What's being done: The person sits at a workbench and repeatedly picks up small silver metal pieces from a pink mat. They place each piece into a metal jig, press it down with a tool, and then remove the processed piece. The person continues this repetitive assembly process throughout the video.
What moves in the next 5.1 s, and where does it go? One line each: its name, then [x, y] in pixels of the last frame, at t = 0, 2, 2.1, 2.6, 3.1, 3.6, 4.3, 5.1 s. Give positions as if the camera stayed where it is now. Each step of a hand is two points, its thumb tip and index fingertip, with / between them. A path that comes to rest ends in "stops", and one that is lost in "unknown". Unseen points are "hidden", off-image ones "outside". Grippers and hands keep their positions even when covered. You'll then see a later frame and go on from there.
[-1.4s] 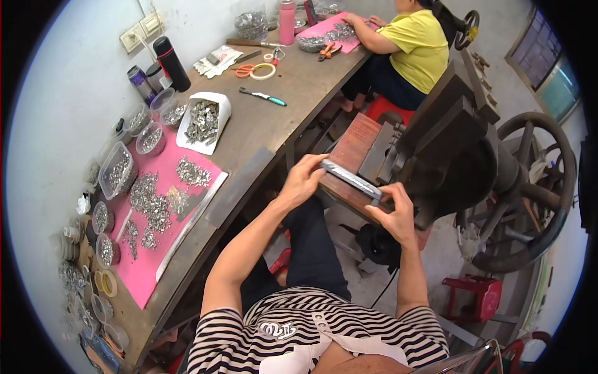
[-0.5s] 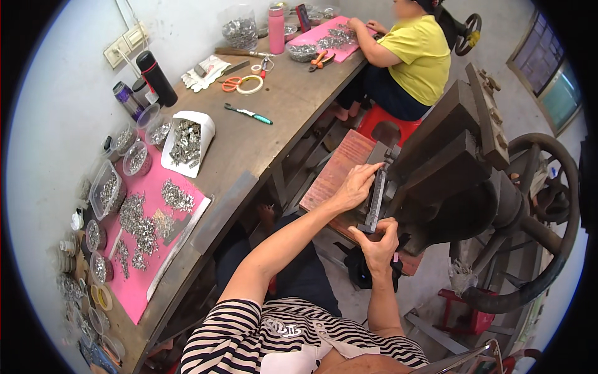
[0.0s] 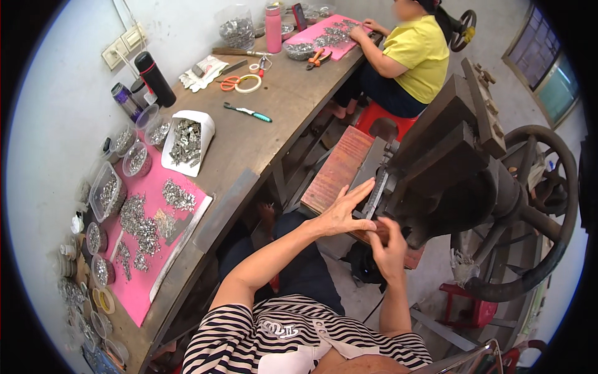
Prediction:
long hinged metal jig: [376, 196] [387, 185] [387, 184] [384, 185] [379, 175] [388, 185] [285, 227] [184, 261]
left hand: [373, 232]/[372, 181] [386, 214]/[388, 168] [386, 213]/[388, 167] [384, 215]/[386, 168] [380, 149]/[388, 136] [381, 188]/[385, 169] [274, 232]/[271, 219] [184, 272]/[176, 265]
right hand: [368, 233]/[378, 220] [552, 236]/[556, 232] [558, 225]/[561, 220] [528, 260]/[536, 263] [572, 178]/[579, 160] [574, 185]/[578, 170] [308, 239]/[314, 210] [200, 257]/[192, 246]

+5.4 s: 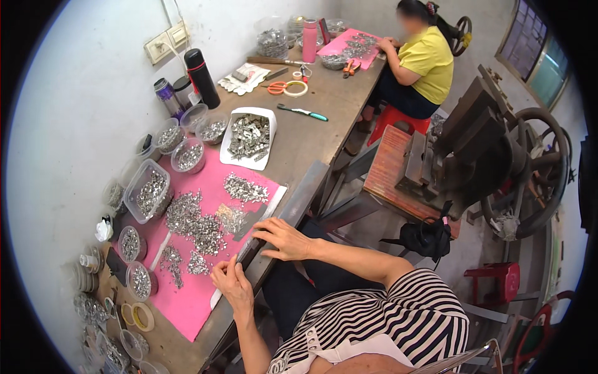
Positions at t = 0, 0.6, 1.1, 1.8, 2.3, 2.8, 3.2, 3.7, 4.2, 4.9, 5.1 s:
long hinged metal jig: [245, 252] [247, 249] [231, 279] stops
left hand: [239, 266]/[234, 257] [243, 260]/[236, 252] [222, 309]/[220, 301] [293, 280]/[291, 278] [263, 324]/[263, 322] [256, 337]/[255, 336] [259, 335]/[258, 335] [271, 327]/[270, 326] [277, 324]/[276, 323] stops
right hand: [264, 253]/[253, 234] [257, 252]/[249, 228] [263, 244]/[257, 226] [271, 229]/[261, 215] [263, 253]/[250, 245] [239, 334]/[226, 335] [235, 337]/[224, 337] [235, 341]/[227, 340] [235, 345]/[227, 341] [237, 340]/[226, 339] [237, 339]/[225, 338]

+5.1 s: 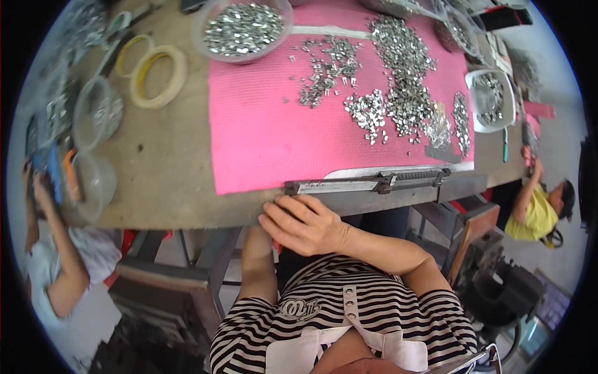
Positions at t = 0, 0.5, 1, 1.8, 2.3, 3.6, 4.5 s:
long hinged metal jig: [381, 183] [381, 183] [381, 183] [370, 175] stops
short silver metal link strip: hidden [318, 257] [476, 159] hidden hidden hidden hidden
left hand: [275, 201]/[275, 198] [307, 265]/[303, 261] [286, 190]/[286, 180] [302, 174]/[291, 168] [287, 172]/[280, 167] [308, 172]/[286, 161] [339, 171]/[314, 151]
right hand: [279, 228]/[266, 217] [319, 262]/[313, 246] [485, 152]/[475, 153] [367, 187]/[378, 165] [364, 182]/[374, 164] stops

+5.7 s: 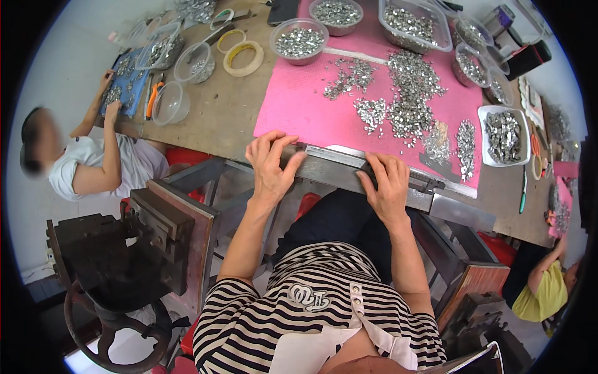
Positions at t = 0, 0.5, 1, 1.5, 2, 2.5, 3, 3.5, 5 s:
long hinged metal jig: [365, 165] [367, 167] [371, 170] [373, 177] [371, 179] [370, 178] [370, 178] [366, 176] [373, 167]
left hand: [304, 156]/[296, 139] [299, 168]/[294, 152] [320, 185]/[313, 160] [330, 191]/[322, 168] [332, 192]/[323, 169] [332, 189]/[323, 168] [329, 186]/[320, 165] [320, 186]/[310, 160] [371, 177]/[374, 155]
right hand: [361, 174]/[369, 154] [362, 172]/[370, 153] [359, 174]/[369, 153] [344, 186]/[351, 166] [339, 176]/[339, 171] [341, 171]/[342, 168] [348, 170]/[350, 168] [331, 173]/[339, 164] [414, 188]/[434, 177]

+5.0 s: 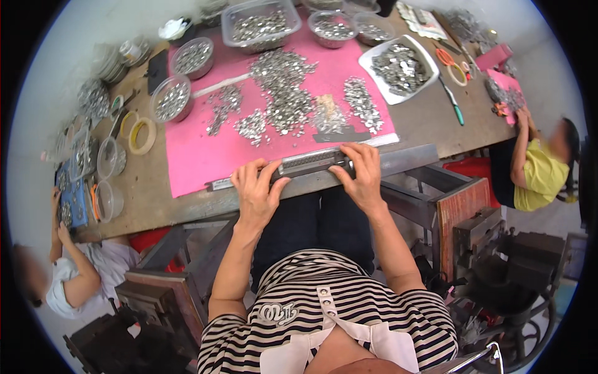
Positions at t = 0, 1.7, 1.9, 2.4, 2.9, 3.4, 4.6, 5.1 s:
left hand: [287, 180]/[277, 160] [320, 144]/[320, 142] [322, 159]/[321, 154] [314, 155]/[317, 148] [319, 151]/[321, 145] [335, 134]/[334, 128] [315, 158]/[315, 154] [308, 157]/[315, 151]
right hand: [334, 167]/[344, 147] [357, 135]/[360, 132] [355, 138]/[359, 137] [329, 156]/[334, 154] [336, 155]/[336, 150] [358, 131]/[357, 126] [354, 133]/[356, 133] [326, 157]/[328, 154]

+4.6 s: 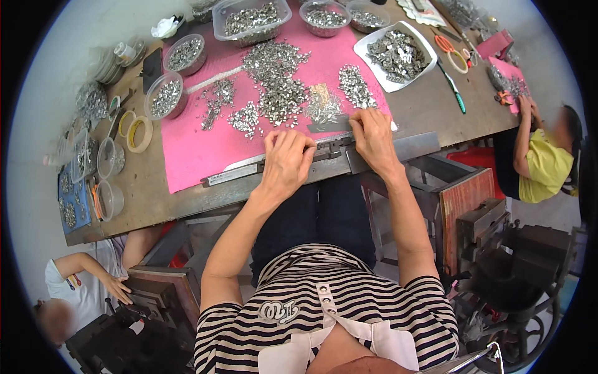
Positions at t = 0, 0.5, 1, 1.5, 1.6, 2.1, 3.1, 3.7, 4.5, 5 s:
left hand: [311, 149]/[310, 145] [303, 148]/[310, 142] [312, 148]/[305, 133] [285, 159]/[269, 135] [278, 158]/[271, 140] [250, 140]/[247, 135] [282, 160]/[278, 157] [252, 143]/[250, 141] [285, 157]/[282, 153] [287, 161]/[286, 155]
right hand: [351, 123]/[352, 122] [322, 148]/[323, 145] [333, 142]/[330, 138] [329, 141]/[327, 137] [320, 138]/[317, 134] [279, 136]/[276, 134] [294, 152]/[294, 148] [279, 140]/[278, 136] [300, 153]/[300, 149] [301, 158]/[298, 152]

